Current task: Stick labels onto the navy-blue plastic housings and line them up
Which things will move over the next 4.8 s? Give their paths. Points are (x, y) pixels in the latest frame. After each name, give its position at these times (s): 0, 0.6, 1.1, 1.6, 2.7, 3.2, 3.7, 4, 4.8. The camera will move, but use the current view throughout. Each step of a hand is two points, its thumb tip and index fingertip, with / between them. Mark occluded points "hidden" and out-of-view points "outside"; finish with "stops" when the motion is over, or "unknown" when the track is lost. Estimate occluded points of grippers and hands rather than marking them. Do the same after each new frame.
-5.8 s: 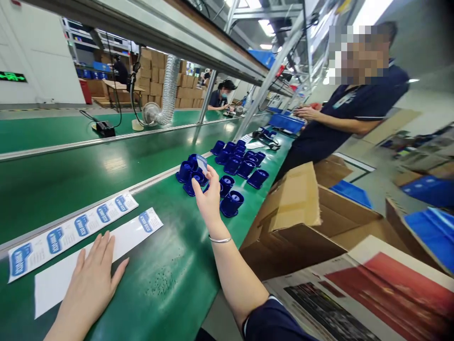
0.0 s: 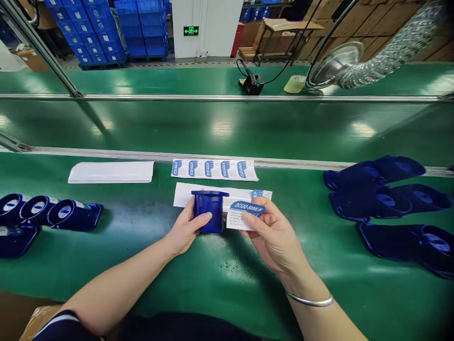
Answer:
blue and white product label: (245, 216) (241, 223) (238, 226) (233, 212) (236, 216) (236, 222) stops
right hand: (244, 214)/(250, 208) (235, 222)/(242, 222) (229, 224)/(240, 225) (231, 223)/(233, 206) (230, 219)/(235, 212) (227, 222)/(235, 218) stops

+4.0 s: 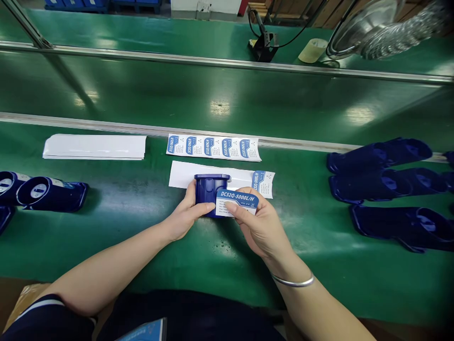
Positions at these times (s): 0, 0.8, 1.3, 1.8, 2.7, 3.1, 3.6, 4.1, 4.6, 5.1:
navy-blue plastic housing: (211, 195) (211, 195) (211, 195) (211, 195) (207, 198) (209, 192) (204, 188) (199, 183) (196, 181) (204, 192)
blue and white product label: (236, 203) (236, 203) (236, 204) (236, 203) (228, 206) (233, 201) (230, 192) (219, 191) (217, 189) (225, 195)
left hand: (216, 201)/(207, 177) (219, 206)/(210, 177) (221, 209)/(210, 177) (222, 210)/(210, 177) (213, 193)/(204, 175) (218, 203)/(201, 171) unknown
right hand: (228, 204)/(236, 201) (228, 202)/(236, 201) (228, 203)/(235, 201) (228, 203)/(236, 195) (221, 206)/(228, 199) (229, 197)/(232, 193) (229, 211)/(228, 183) (225, 201)/(226, 184) (245, 186)/(241, 180) (240, 199)/(243, 203)

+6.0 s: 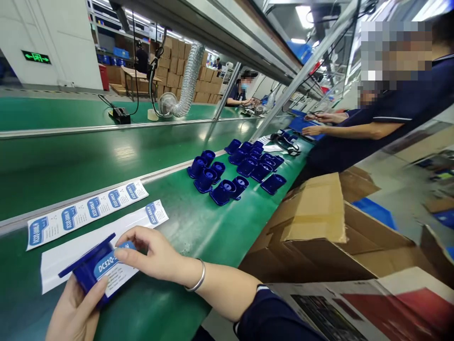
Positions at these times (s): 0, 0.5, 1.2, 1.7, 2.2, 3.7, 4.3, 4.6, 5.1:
navy-blue plastic housing: (95, 272) (101, 271) (114, 276) (116, 272) (116, 273) (112, 273) (96, 271) (91, 281) (101, 283)
blue and white product label: (116, 268) (126, 266) (138, 270) (140, 272) (140, 271) (123, 277) (119, 260) (112, 266) (118, 277)
left hand: (108, 277)/(92, 249) (116, 277)/(103, 250) (126, 288)/(117, 255) (128, 287)/(121, 256) (127, 290)/(120, 253) (102, 274)/(116, 253) (85, 275)/(99, 251) (98, 284)/(98, 257) (113, 290)/(112, 262)
right hand: (110, 259)/(115, 251) (114, 258)/(118, 256) (125, 263)/(133, 266) (131, 265)/(134, 269) (130, 261)/(137, 265) (127, 283)/(108, 270) (134, 310)/(107, 313) (128, 264)/(130, 254) (126, 261)/(140, 273)

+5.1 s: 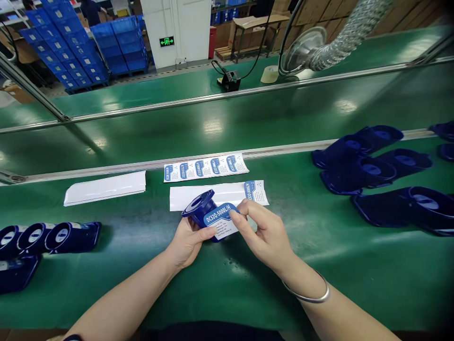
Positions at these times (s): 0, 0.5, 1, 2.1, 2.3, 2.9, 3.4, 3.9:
navy-blue plastic housing: (206, 217) (210, 223) (207, 223) (216, 227) (217, 228) (226, 224) (225, 223) (220, 234)
blue and white product label: (222, 221) (220, 229) (216, 232) (212, 231) (213, 232) (222, 225) (221, 224) (215, 239)
left hand: (218, 228)/(213, 207) (218, 238)/(215, 213) (214, 241)/(213, 212) (203, 211)/(230, 226) (203, 213)/(232, 230) (215, 215)/(226, 220) (234, 250)/(221, 211) (214, 215)/(219, 218)
right hand: (233, 213)/(244, 229) (232, 214)/(243, 234) (227, 216)/(236, 230) (238, 198)/(220, 191) (244, 205)/(217, 195) (237, 200)/(229, 195) (240, 201)/(231, 194) (237, 232)/(226, 206)

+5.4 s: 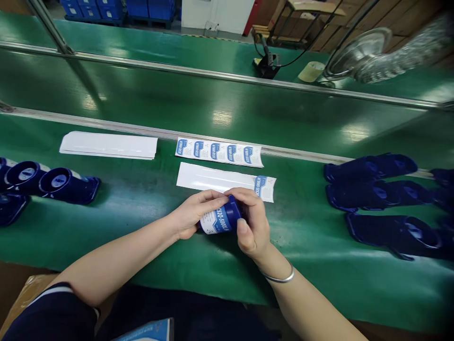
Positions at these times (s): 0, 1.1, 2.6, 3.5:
navy-blue plastic housing: (221, 216) (226, 202) (240, 203) (209, 185)
blue and white product label: (215, 221) (220, 204) (236, 204) (212, 176)
left hand: (230, 197)/(226, 201) (229, 217)/(226, 190) (235, 228)/(234, 186) (212, 185)/(196, 162)
right hand: (235, 219)/(232, 195) (239, 198)/(236, 183) (260, 182)/(246, 180) (239, 184)/(227, 201)

